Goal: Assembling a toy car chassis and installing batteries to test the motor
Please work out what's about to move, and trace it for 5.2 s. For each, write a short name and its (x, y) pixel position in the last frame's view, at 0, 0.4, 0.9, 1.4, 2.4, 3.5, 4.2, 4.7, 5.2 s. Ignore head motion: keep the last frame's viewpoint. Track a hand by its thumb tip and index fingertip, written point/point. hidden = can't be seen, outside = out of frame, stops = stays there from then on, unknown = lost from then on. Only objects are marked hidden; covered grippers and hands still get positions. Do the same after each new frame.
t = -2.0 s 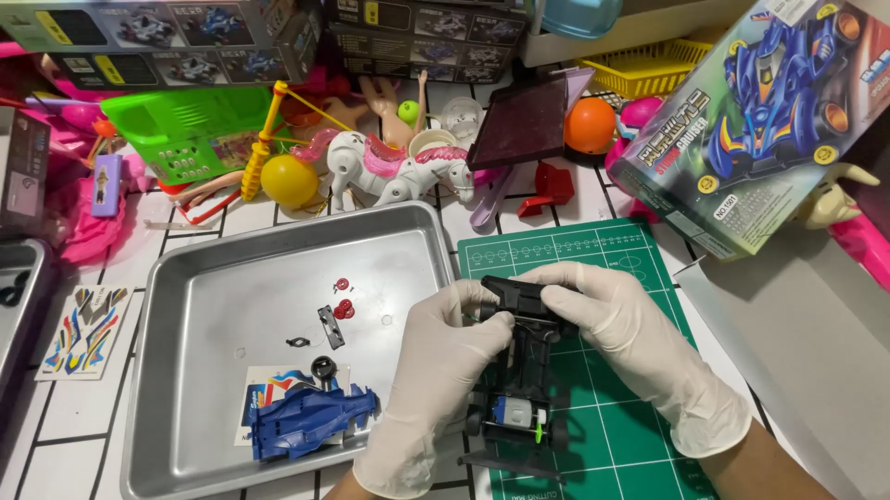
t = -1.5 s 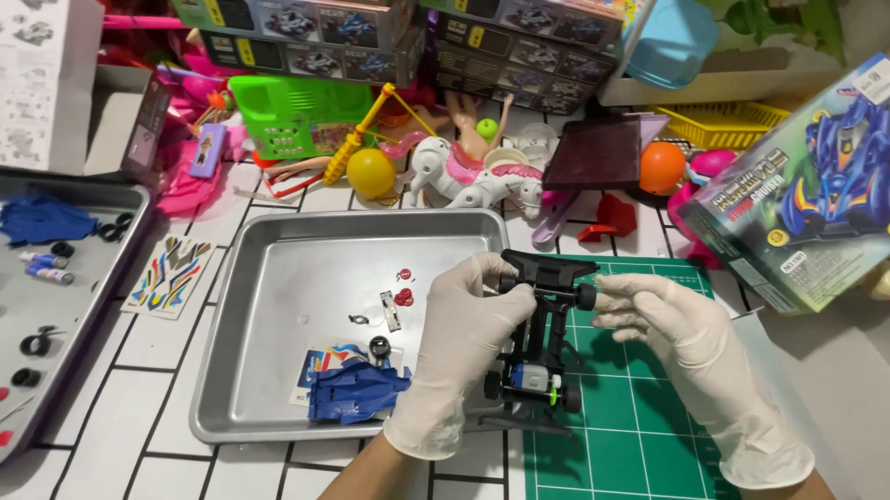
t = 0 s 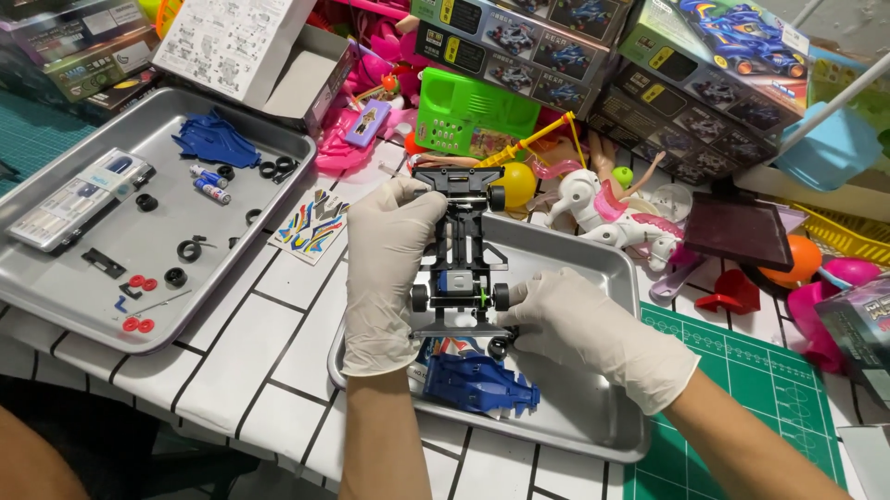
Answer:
black toy car chassis: (459, 254) (476, 257) (620, 338) (702, 416) (710, 433) (726, 417) (742, 434) (721, 425) (663, 446)
small black gear cover: hidden (558, 288) (719, 358) (805, 378) (765, 372) (744, 368) (750, 384) (751, 367) (734, 372)
left hand: (437, 208)/(436, 201) (458, 213)/(455, 206) (610, 274)/(607, 266) (694, 364)/(691, 356) (696, 377)/(688, 374) (734, 389)/(681, 353) (757, 446)/(769, 442) (724, 447)/(727, 421) (665, 424)/(692, 431)
right hand: (517, 341)/(494, 327) (574, 285)/(558, 267) (736, 353)/(716, 333) (827, 378)/(823, 343) (790, 383)/(769, 365) (767, 372)/(741, 358) (765, 383)/(741, 372) (783, 372)/(754, 360) (767, 392)/(746, 361)

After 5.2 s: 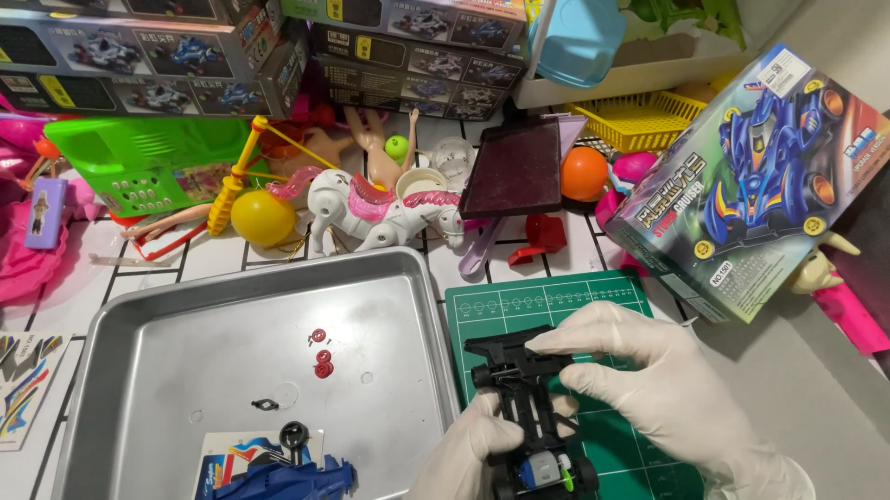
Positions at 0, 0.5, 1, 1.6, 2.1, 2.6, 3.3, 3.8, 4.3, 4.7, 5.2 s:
small black gear cover: (530, 361) (525, 368) (525, 362) (530, 361) (577, 335) (614, 354) (598, 376) (589, 362) (549, 363) (514, 365) (509, 365)
left hand: (527, 398)/(554, 393) (459, 356)/(505, 400) (456, 355)/(520, 387) (460, 355)/(531, 386) (466, 346)/(556, 391) (467, 338)/(535, 390) (460, 353)/(498, 400) (458, 349)/(493, 396) (461, 351)/(503, 395) stops
right hand: (565, 371)/(537, 345) (550, 377)/(524, 350) (549, 369)/(523, 347) (549, 367)/(528, 346) (566, 344)/(547, 320) (614, 364)/(591, 328) (600, 383)/(566, 319) (578, 381)/(585, 333) (553, 373)/(546, 352) (528, 380)/(518, 370) (530, 381)/(515, 370)

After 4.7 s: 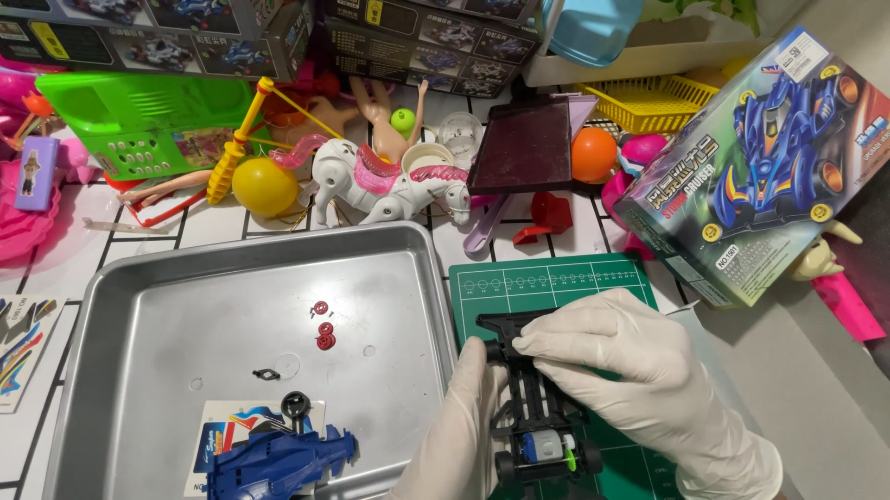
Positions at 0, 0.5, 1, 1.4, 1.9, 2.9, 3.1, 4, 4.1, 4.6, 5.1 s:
black toy car chassis: (537, 403) (538, 402) (538, 403) (537, 403) (534, 406) (537, 411) (538, 412) (540, 433) (540, 433) (532, 434) (531, 434)
left hand: (469, 331)/(503, 370) (468, 329)/(499, 371) (468, 330)/(502, 372) (468, 329)/(502, 373) (478, 334)/(510, 369) (474, 335)/(510, 374) (486, 335)/(534, 363) (527, 371)/(503, 424) (533, 374)/(551, 392) (522, 367)/(545, 392) (527, 371)/(521, 416)
right hand: (535, 358)/(526, 348) (536, 359)/(522, 348) (538, 358)/(525, 350) (539, 358)/(523, 348) (537, 360)/(526, 349) (542, 360)/(541, 351) (542, 362)/(530, 353) (540, 375)/(522, 345) (541, 378)/(523, 344) (542, 393)/(524, 356) (543, 376)/(522, 350)

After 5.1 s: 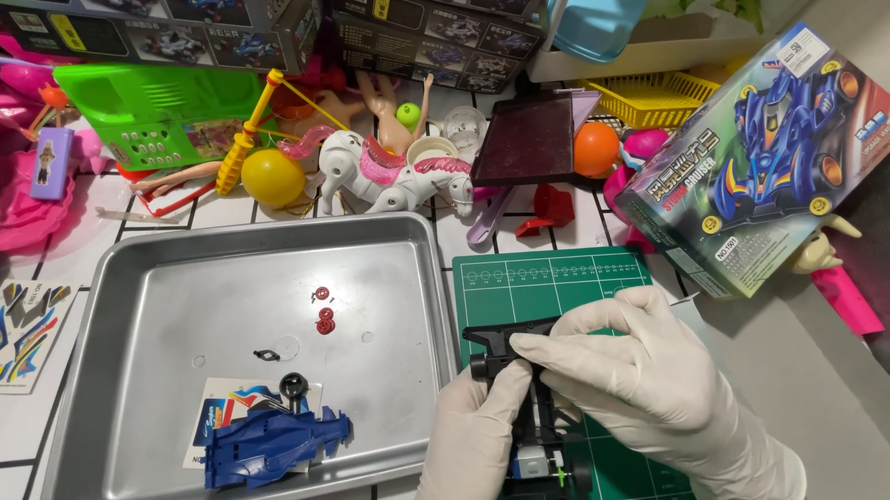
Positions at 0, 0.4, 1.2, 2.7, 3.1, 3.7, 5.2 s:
black toy car chassis: (531, 417) (533, 419) (529, 416) (519, 411) (519, 414) (521, 415) (525, 397)
small black gear cover: hidden hidden (519, 354) (511, 338) (514, 343) (519, 345) (519, 333)
left hand: (528, 356)/(522, 399) (528, 356)/(563, 385) (527, 365)/(539, 353) (503, 337)/(496, 405) (514, 347)/(541, 384) (516, 348)/(537, 375) (512, 351)/(534, 357)

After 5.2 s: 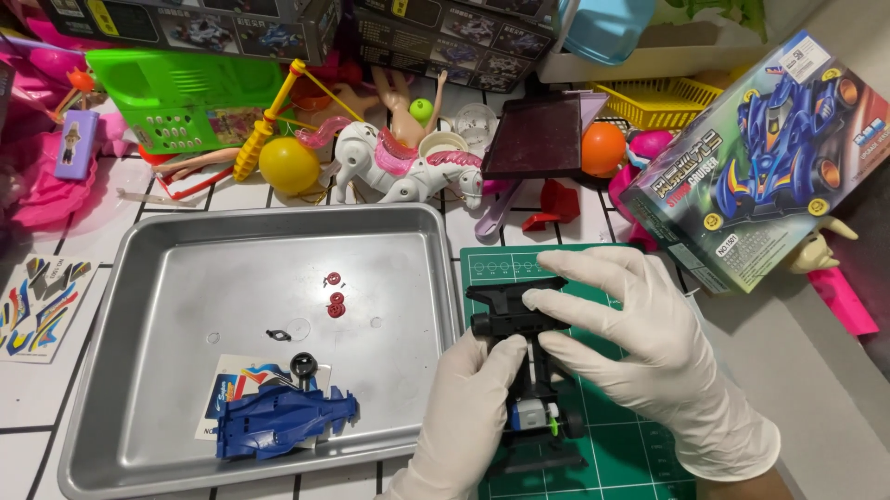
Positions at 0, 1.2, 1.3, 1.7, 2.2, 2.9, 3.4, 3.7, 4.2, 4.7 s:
black toy car chassis: (528, 378) (533, 383) (530, 382) (532, 385) (530, 384) (530, 386) (532, 388) (544, 384) stops
small black gear cover: (524, 315) (534, 318) (531, 316) (531, 318) (529, 314) (530, 316) (532, 320) (551, 333) (543, 322) (546, 323)
left hand: (517, 334)/(538, 341) (531, 323)/(548, 328) (528, 322)/(553, 336) (532, 327)/(547, 340) (519, 319)/(535, 348) (528, 320)/(564, 359) (537, 332)/(549, 350) (554, 352)/(561, 353) (537, 333)/(547, 351) (541, 333)/(558, 359)
right hand: (542, 329)/(533, 295) (583, 332)/(552, 310) (583, 339)/(562, 306) (559, 333)/(553, 314) (556, 329)/(552, 315) (550, 321)/(556, 318) (547, 333)/(556, 278) (559, 347)/(564, 249) (551, 333)/(540, 289) (554, 337)/(545, 293)

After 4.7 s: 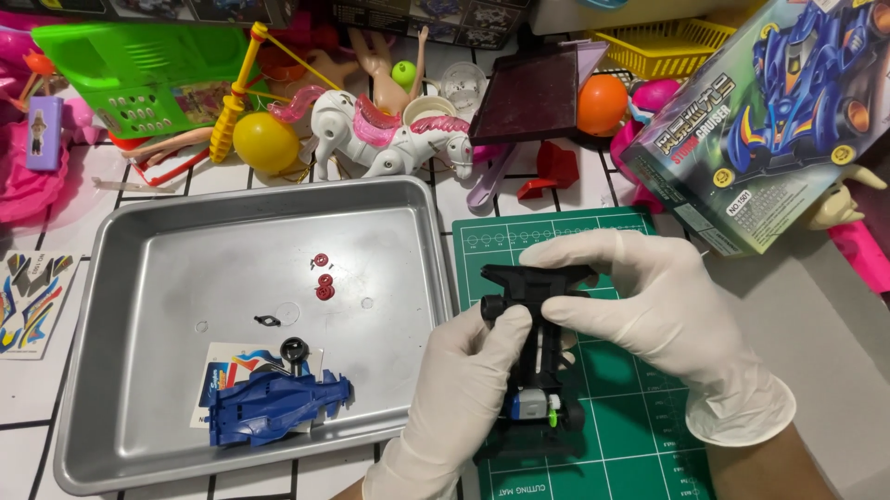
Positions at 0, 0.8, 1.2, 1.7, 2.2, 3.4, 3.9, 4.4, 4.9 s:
black toy car chassis: (535, 361) (555, 349) (552, 346) (547, 342) (538, 339) (534, 348) (546, 351) (542, 355) (511, 356)
small black gear cover: (535, 294) (568, 335) (563, 330) (555, 321) (548, 301) (539, 308) (549, 340) (544, 332) (504, 289)
left hand: (530, 306)/(551, 332) (550, 346)/(544, 318) (543, 343)/(536, 312) (535, 336)/(521, 306) (524, 320)/(513, 299) (510, 321)/(500, 304) (521, 338)/(517, 327) (518, 337)/(505, 324) (474, 293)/(463, 282)
right hand: (545, 309)/(535, 262) (573, 341)/(588, 294) (558, 341)/(563, 291) (555, 329)/(557, 287) (547, 319)/(549, 276) (562, 299)/(527, 277) (565, 338)/(559, 315) (561, 331)/(573, 316) (545, 311)/(542, 270)

